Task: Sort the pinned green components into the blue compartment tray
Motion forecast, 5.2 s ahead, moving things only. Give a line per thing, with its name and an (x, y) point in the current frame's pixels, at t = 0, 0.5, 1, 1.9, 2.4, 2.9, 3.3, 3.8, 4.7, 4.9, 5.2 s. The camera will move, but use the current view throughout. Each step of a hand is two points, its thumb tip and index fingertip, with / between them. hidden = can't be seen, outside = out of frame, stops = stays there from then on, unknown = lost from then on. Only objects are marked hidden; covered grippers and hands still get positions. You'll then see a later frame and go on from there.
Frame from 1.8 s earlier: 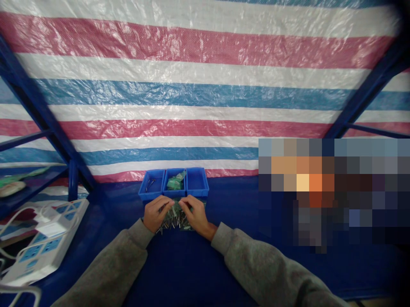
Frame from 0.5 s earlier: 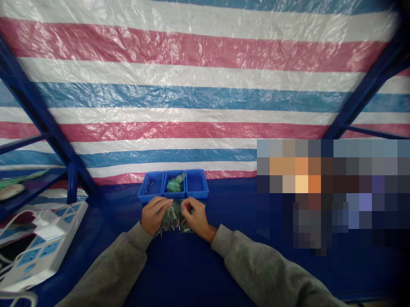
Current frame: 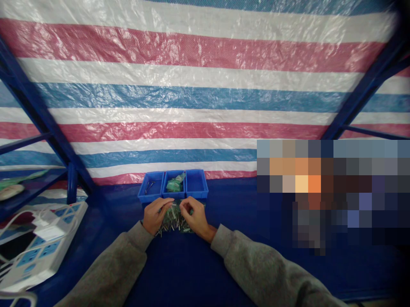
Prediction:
right hand: (182, 207)/(181, 209) (177, 209)/(176, 207) (181, 205)/(179, 205) (182, 203)/(179, 207) (186, 202)/(180, 201) (178, 209)/(174, 206) (181, 206)/(178, 208) (183, 203)/(180, 206) (186, 202)/(180, 201) (184, 203)/(179, 202) (180, 207)/(176, 206)

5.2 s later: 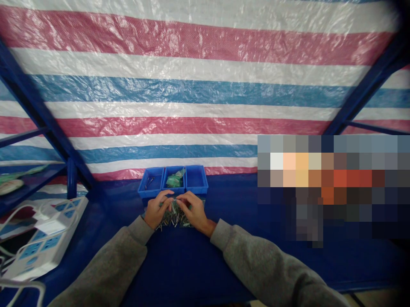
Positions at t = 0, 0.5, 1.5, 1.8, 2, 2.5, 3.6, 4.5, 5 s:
right hand: (179, 202)/(176, 201) (181, 199)/(179, 201) (181, 199)/(179, 202) (181, 199)/(179, 201) (181, 200)/(179, 202) (182, 198)/(180, 200) (185, 197)/(180, 197) (184, 198)/(179, 197) (183, 197)/(180, 192)

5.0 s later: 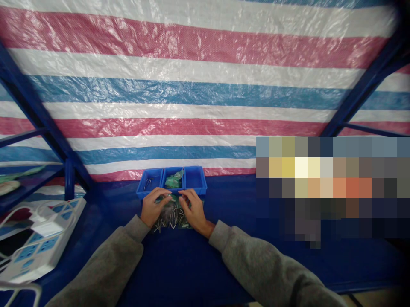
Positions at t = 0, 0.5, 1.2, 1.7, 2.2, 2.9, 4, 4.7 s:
left hand: (171, 197)/(171, 195) (171, 200)/(169, 197) (170, 201)/(169, 199) (170, 200)/(170, 199) (172, 203)/(172, 200) (173, 203)/(173, 203) (171, 198)/(169, 189) (172, 201)/(171, 200)
right hand: (182, 198)/(178, 193) (180, 200)/(178, 201) (178, 201)/(178, 203) (180, 201)/(178, 204) (180, 202)/(178, 203) (180, 202)/(178, 205) (182, 202)/(176, 196) (183, 200)/(178, 194)

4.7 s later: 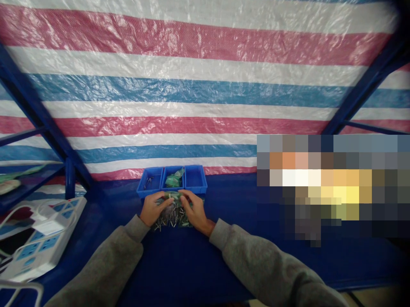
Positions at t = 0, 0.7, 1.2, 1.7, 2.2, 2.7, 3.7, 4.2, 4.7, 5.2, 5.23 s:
small green plastic packet: (174, 197) (173, 196) (173, 200) (172, 196) (175, 198) (177, 196) (172, 197) (174, 196) (168, 188) (171, 179) (171, 179)
left hand: (172, 200)/(172, 199) (171, 198)/(171, 192) (174, 201)/(173, 201) (170, 197)/(168, 193) (171, 197)/(174, 199) (173, 199)/(174, 196) (171, 197)/(169, 185) (172, 199)/(172, 198) (167, 189)/(167, 187) (174, 180)/(174, 175) (174, 181)/(175, 176)
right hand: (183, 198)/(178, 192) (182, 201)/(177, 199) (181, 200)/(180, 198) (180, 203)/(176, 192) (182, 199)/(178, 198) (179, 200)/(180, 189) (182, 200)/(177, 194) (180, 199)/(183, 206) (185, 195)/(179, 196) stops

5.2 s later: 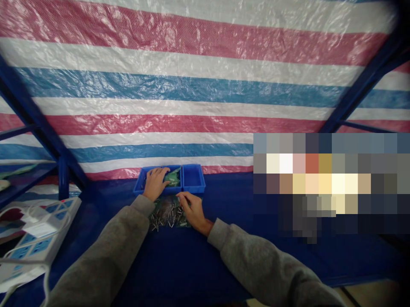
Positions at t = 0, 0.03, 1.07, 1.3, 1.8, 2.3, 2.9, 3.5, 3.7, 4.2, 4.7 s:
left hand: (171, 180)/(172, 174) (172, 181)/(172, 176) (163, 232)/(164, 200) (165, 229)/(165, 200) (168, 223)/(168, 200) (169, 219)/(171, 200) (168, 217)/(171, 200) (169, 217)/(172, 201) (169, 215)/(172, 202) (168, 210)/(172, 202) (167, 191)/(170, 188)
right hand: (183, 196)/(176, 197) (183, 196)/(176, 197) (175, 228)/(179, 199) (173, 227)/(178, 199) unknown

